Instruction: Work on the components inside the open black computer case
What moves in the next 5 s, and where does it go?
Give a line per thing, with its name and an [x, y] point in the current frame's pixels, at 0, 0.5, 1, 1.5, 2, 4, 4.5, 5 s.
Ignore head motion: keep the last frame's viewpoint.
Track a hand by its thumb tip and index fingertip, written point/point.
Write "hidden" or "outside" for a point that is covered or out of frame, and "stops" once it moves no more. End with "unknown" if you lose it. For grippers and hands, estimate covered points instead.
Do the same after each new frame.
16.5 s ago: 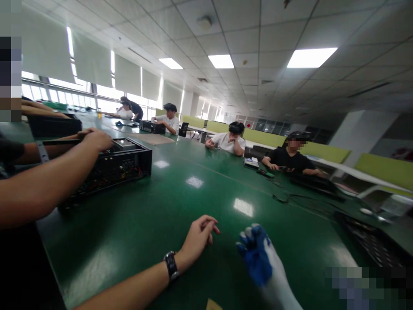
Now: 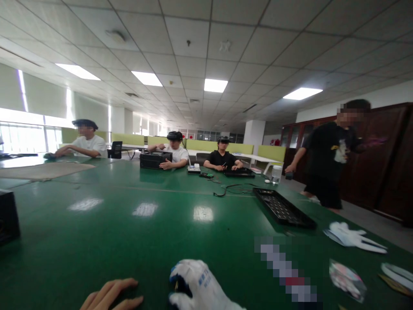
open black computer case: [154, 160] [154, 160] [154, 160] [140, 192] outside outside stops
right hand: [172, 302]/[171, 279] [173, 302]/[170, 275] [183, 269]/[182, 255] [189, 260]/[193, 239] [221, 228]/[226, 226] unknown

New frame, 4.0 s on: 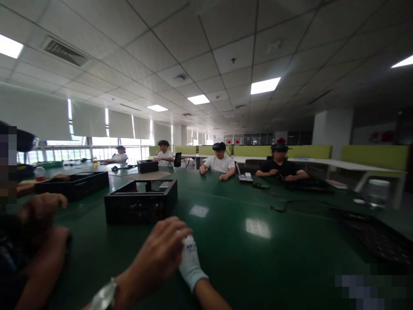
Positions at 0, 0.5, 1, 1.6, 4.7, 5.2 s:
left hand: [173, 246]/[186, 232] [243, 296]/[253, 281] [243, 295]/[250, 286] [231, 268]/[235, 267] [234, 276]/[234, 268] [234, 271]/[235, 270]

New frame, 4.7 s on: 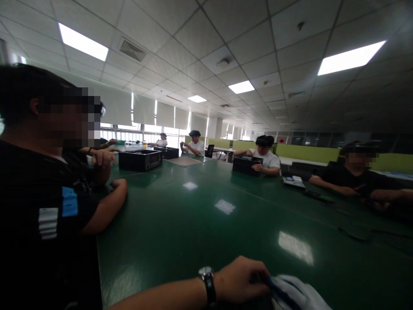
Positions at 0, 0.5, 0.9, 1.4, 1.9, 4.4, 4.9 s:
CPU cooler with black fan: hidden hidden hidden hidden hidden [166, 247] [191, 264]
left hand: [272, 299]/[272, 286] [275, 292]/[274, 291] [274, 288]/[275, 292] outside outside [142, 269]/[202, 210] [180, 292]/[224, 276]

